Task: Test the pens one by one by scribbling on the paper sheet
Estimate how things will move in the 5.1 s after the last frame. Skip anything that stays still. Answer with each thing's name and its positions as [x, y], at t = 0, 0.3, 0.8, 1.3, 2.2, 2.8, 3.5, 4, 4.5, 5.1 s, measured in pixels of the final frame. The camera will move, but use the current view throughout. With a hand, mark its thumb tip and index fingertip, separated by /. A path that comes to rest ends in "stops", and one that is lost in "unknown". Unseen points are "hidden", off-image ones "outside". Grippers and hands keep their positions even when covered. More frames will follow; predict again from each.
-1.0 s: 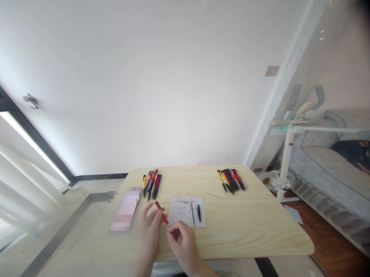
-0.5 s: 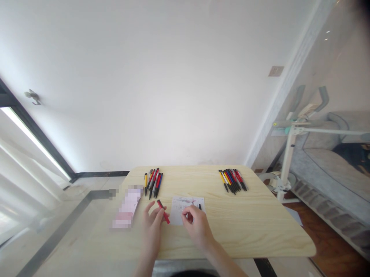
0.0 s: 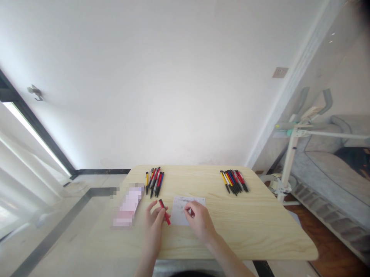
right hand: [188, 211]/[185, 213] [187, 209]/[184, 213] [185, 209]/[182, 211] [188, 209]/[186, 211] [189, 209]/[186, 212] [189, 208]/[186, 211] [207, 207]/[203, 203] [210, 209]/[206, 208] stops

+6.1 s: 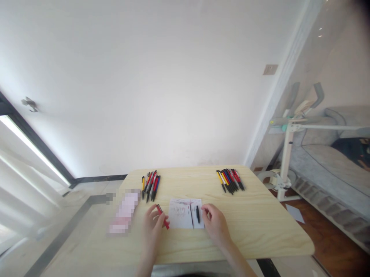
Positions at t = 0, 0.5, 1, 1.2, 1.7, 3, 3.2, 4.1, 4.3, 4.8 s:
red pen barrel: [163, 217] [164, 216] [167, 215] [167, 215] [168, 213] [174, 208] stops
left hand: [165, 213]/[158, 205] [166, 212]/[159, 209] [169, 211]/[163, 205] [169, 211]/[163, 204] [170, 208]/[161, 200] [177, 206]/[178, 199] [178, 207]/[178, 203] stops

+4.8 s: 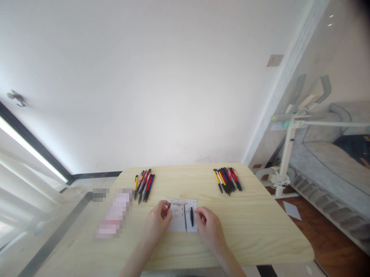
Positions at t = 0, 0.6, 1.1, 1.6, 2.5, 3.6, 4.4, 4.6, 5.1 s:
left hand: [170, 211]/[170, 208] [168, 209]/[169, 208] [169, 209]/[171, 205] [171, 208]/[173, 200] [172, 208]/[174, 203] [171, 209]/[174, 204] [170, 212]/[172, 202] stops

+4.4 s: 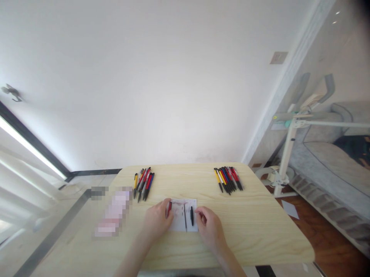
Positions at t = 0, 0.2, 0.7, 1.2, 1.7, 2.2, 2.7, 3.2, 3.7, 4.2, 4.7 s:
left hand: [169, 211]/[172, 201] [168, 212]/[170, 200] [168, 213]/[170, 201] [169, 212]/[171, 201] [162, 213]/[165, 203] [160, 219]/[163, 207] [160, 221]/[162, 209] stops
right hand: [199, 215]/[195, 214] [199, 215]/[195, 214] [199, 215]/[194, 214] [199, 215]/[194, 214] [201, 215]/[195, 212] [202, 214]/[198, 207] [206, 212]/[204, 202] [207, 212]/[205, 214] [193, 222]/[186, 221] stops

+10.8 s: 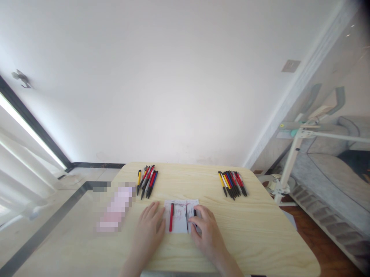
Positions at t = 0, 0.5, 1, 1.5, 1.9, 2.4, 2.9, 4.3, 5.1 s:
red pen barrel: [172, 218] [172, 218] [172, 218] [172, 218] [172, 218] [171, 218] [170, 218] [165, 221] [163, 220]
left hand: [163, 220]/[166, 209] [163, 220]/[165, 208] [163, 220]/[165, 208] [163, 220]/[164, 208] [163, 218]/[163, 206] [175, 206]/[168, 216] [174, 208]/[169, 214] [167, 211]/[164, 221] [166, 208]/[165, 203]
right hand: [196, 225]/[189, 223] [197, 225]/[190, 221] [197, 225]/[190, 220] [198, 224]/[190, 219] [199, 224]/[190, 217] [200, 223]/[192, 215] [200, 223]/[192, 217] [199, 221]/[192, 220] [180, 217]/[180, 221]

